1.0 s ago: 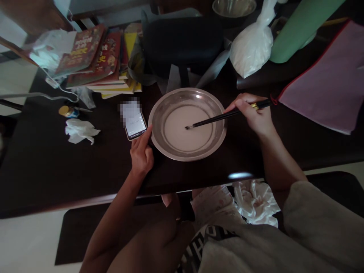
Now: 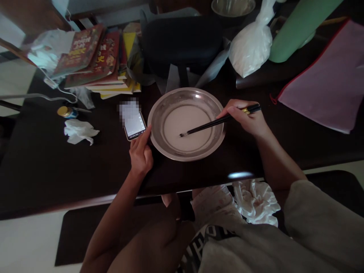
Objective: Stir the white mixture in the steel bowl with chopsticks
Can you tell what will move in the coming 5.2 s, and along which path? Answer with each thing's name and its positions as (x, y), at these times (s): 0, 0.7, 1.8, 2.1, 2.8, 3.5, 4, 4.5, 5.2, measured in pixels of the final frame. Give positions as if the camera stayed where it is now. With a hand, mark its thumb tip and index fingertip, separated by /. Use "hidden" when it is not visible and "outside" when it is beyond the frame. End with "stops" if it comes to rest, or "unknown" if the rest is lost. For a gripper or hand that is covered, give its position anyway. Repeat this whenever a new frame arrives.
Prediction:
pair of black chopsticks: (221, 121) (222, 121) (222, 122) (225, 120) (228, 117) (229, 114) (227, 120) (219, 122) (222, 122)
right hand: (228, 107)/(220, 117) (228, 108)/(221, 118) (227, 108)/(221, 118) (230, 106)/(222, 118) (232, 103)/(224, 116) (234, 102)/(226, 112) (231, 106)/(223, 117) (226, 110)/(219, 119) (227, 109)/(221, 117)

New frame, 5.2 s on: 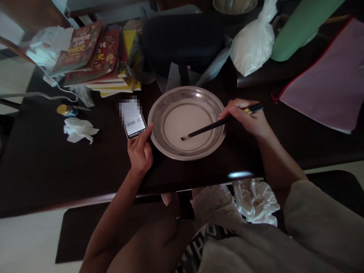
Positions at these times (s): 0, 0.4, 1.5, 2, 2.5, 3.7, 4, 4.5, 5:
pair of black chopsticks: (223, 121) (221, 121) (221, 121) (228, 116) (228, 119) (222, 121) (224, 123) (224, 118) (231, 116)
right hand: (229, 107)/(222, 116) (227, 108)/(221, 117) (228, 109)/(221, 118) (233, 104)/(225, 113) (233, 104)/(225, 113) (228, 108)/(222, 116) (229, 108)/(223, 118) (229, 106)/(222, 115) (235, 102)/(227, 112)

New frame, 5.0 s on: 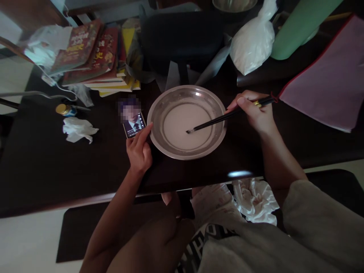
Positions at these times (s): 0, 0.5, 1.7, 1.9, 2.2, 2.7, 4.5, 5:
pair of black chopsticks: (230, 114) (222, 118) (228, 114) (226, 117) (232, 114) (221, 120) (226, 119) (228, 113)
right hand: (235, 100)/(226, 111) (230, 105)/(222, 110) (234, 102)/(226, 101) (232, 104)/(223, 104) (239, 99)/(229, 101) (228, 108)/(221, 110) (233, 103)/(225, 109) (235, 100)/(226, 105)

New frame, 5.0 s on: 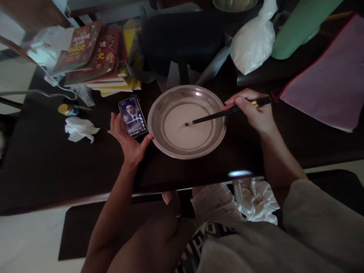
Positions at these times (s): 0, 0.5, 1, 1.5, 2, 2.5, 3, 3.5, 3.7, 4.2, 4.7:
pair of black chopsticks: (227, 112) (231, 115) (223, 119) (231, 114) (224, 120) (226, 113) (229, 116) (223, 120) (230, 114) (225, 119) (225, 115)
left hand: (150, 138)/(125, 115) (151, 138)/(137, 123) (150, 146)/(161, 134) (149, 144)/(162, 133) (149, 148)/(162, 134) (149, 144)/(162, 134) (150, 143)/(161, 134) (148, 149)/(161, 133) (149, 147)/(161, 133) (149, 145)/(161, 133) (149, 142)/(162, 134)
right hand: (234, 100)/(226, 105) (234, 100)/(226, 107) (231, 103)/(223, 109) (235, 100)/(227, 107) (230, 104)/(223, 111) (232, 102)/(224, 109) (233, 101)/(225, 108) (230, 106)/(223, 112) (235, 101)/(226, 108) (231, 104)/(224, 112) (231, 103)/(223, 110)

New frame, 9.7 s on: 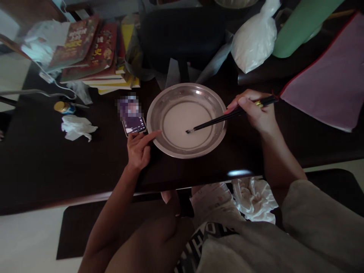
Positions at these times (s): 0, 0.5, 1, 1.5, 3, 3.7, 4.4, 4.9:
pair of black chopsticks: (230, 114) (223, 118) (230, 113) (230, 115) (230, 117) (232, 114) (233, 113) (228, 118)

